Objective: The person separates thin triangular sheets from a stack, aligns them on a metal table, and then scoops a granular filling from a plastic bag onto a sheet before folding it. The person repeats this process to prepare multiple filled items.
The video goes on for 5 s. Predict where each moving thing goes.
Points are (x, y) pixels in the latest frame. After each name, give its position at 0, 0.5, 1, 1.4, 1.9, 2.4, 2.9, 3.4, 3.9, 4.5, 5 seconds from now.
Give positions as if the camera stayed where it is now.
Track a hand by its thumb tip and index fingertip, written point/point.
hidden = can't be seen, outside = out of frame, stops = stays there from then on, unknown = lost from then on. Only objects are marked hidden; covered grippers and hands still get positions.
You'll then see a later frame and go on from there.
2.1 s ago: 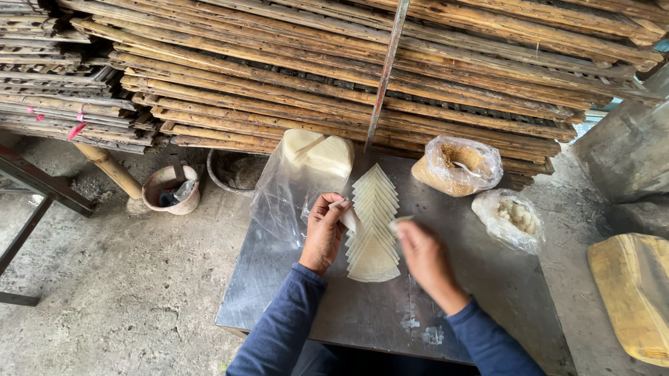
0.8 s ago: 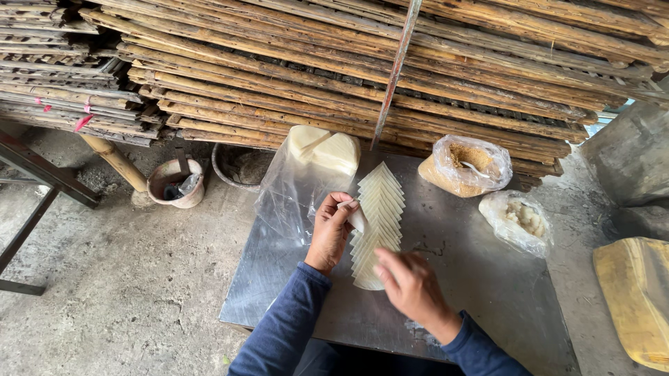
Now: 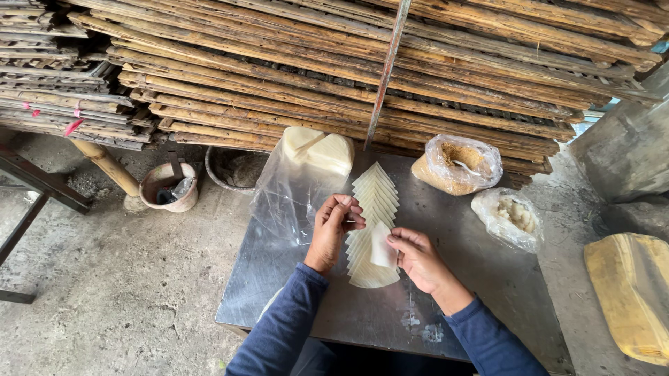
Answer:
thin pale triangular sheet: (382, 247) (373, 259) (367, 276) (366, 277) (363, 280) (369, 276) (380, 279) stops
left hand: (345, 200)/(353, 203) (343, 199)/(349, 200) (347, 200)/(351, 202) (346, 200)/(351, 203) (346, 201)/(351, 203) (365, 259)/(361, 248) (371, 296)/(361, 271) stops
right hand: (393, 239)/(388, 238) (384, 256)/(382, 250) (378, 280)/(379, 271) (376, 283)/(378, 276) (365, 291)/(372, 277) (369, 294)/(375, 274) (540, 226)/(524, 208) (530, 228)/(511, 205) (532, 229)/(510, 218) (539, 214)/(518, 206) (439, 251)/(424, 241)

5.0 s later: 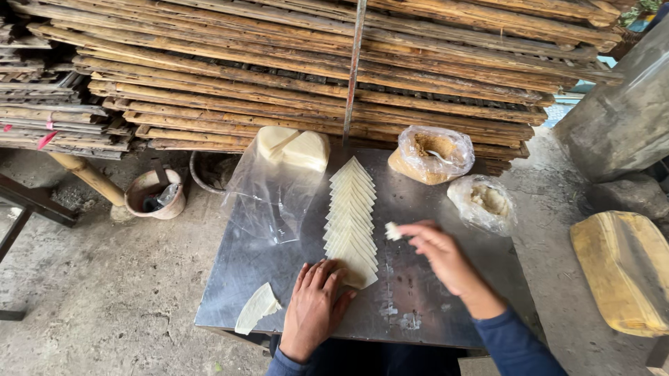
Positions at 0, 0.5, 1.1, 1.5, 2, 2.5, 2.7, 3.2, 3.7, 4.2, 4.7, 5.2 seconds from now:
left hand: (352, 292)/(342, 269) (353, 292)/(342, 268) (345, 260)/(334, 237) (346, 259)/(333, 232) (345, 258)/(338, 233) (346, 259)/(337, 233) (346, 259)/(338, 234) (346, 259)/(338, 235) (347, 259)/(339, 236) (346, 253)/(339, 229) (339, 227)/(340, 211) (341, 224)/(338, 208)
right hand: (417, 242)/(402, 232) (368, 258)/(352, 244) (378, 255)/(359, 246) (384, 252)/(350, 247) (388, 232)/(351, 227) (362, 228)/(353, 206) (355, 243)/(353, 217) (364, 248)/(357, 214) (363, 244)/(350, 221) (357, 232)/(349, 205) (357, 228)/(355, 197) (354, 209)/(348, 197)

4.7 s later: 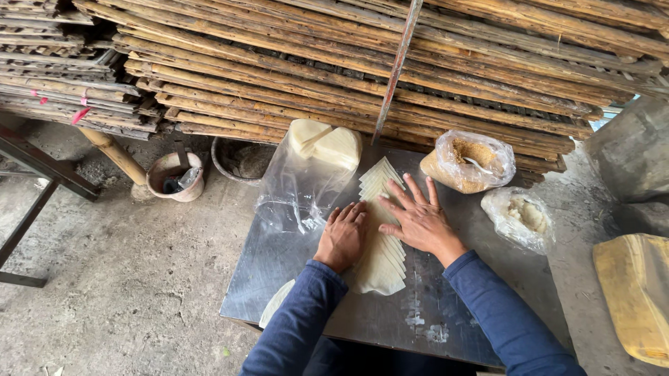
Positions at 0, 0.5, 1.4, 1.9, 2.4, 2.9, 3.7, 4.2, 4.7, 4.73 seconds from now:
left hand: (363, 228)/(365, 211) (366, 224)/(363, 208) (367, 225)/(363, 209) (370, 215)/(369, 210) (363, 214)/(369, 201) stops
right hand: (381, 230)/(381, 198) (381, 211)/(373, 197) (380, 228)/(374, 201) (393, 188)/(389, 172) (403, 168)/(376, 184) (391, 208)/(389, 183) (412, 208)/(380, 196) (414, 191)/(379, 178) (410, 176)/(388, 170) (409, 175)/(387, 169)

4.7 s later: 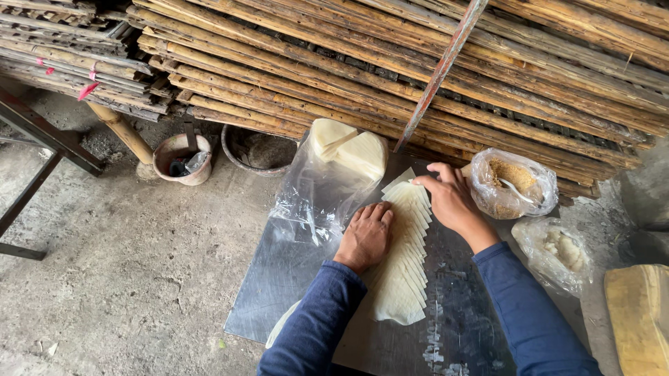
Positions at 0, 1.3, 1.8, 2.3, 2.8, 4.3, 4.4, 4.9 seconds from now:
right hand: (438, 190)/(415, 181) (408, 218)/(409, 192) (409, 227)/(402, 200) (403, 202)/(405, 176) (400, 189)/(416, 169) (406, 195)/(421, 180) (402, 196)/(418, 174) (405, 207)/(418, 182)

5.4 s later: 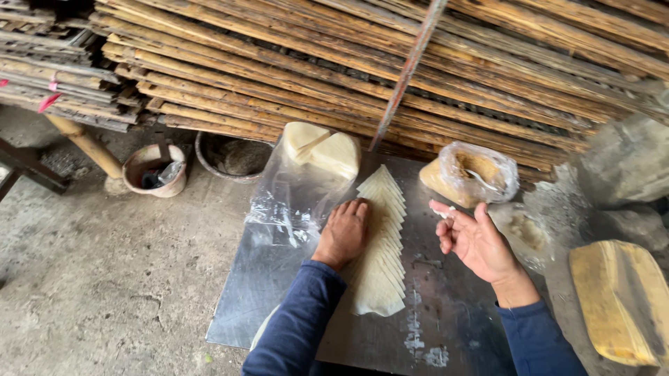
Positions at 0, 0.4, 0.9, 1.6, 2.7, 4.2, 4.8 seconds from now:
left hand: (364, 223)/(364, 204) (367, 205)/(372, 194) (485, 231)/(497, 241) (465, 228)/(503, 244) (466, 231)/(504, 246) (480, 234)/(520, 260) (412, 317)/(408, 299)
right hand: (484, 203)/(433, 207) (642, 243)/(553, 219) (633, 257)/(558, 225) (568, 244)/(522, 225) (546, 271)/(527, 247) (524, 319)/(527, 290) (452, 326)/(459, 296)

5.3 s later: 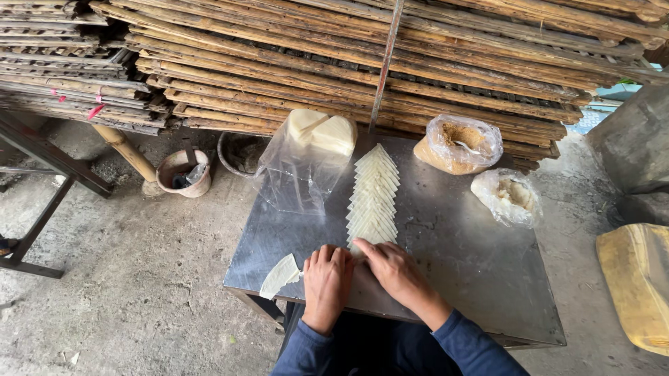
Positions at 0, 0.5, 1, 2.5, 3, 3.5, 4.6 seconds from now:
thin pale triangular sheet: (359, 254) (381, 243) (384, 242) (379, 256) (383, 257) (388, 273) (386, 277)
left hand: (353, 260)/(346, 257) (364, 263)/(361, 250) (368, 264)/(363, 251) (369, 266)/(361, 266) (372, 264)/(364, 256) (373, 279)/(366, 274) (370, 282)/(362, 272)
right hand: (370, 260)/(358, 239) (406, 226)/(405, 214) (399, 234)/(406, 215) (402, 274)/(398, 255) (405, 272)/(399, 256) (420, 273)/(420, 258) (459, 164)/(457, 159)

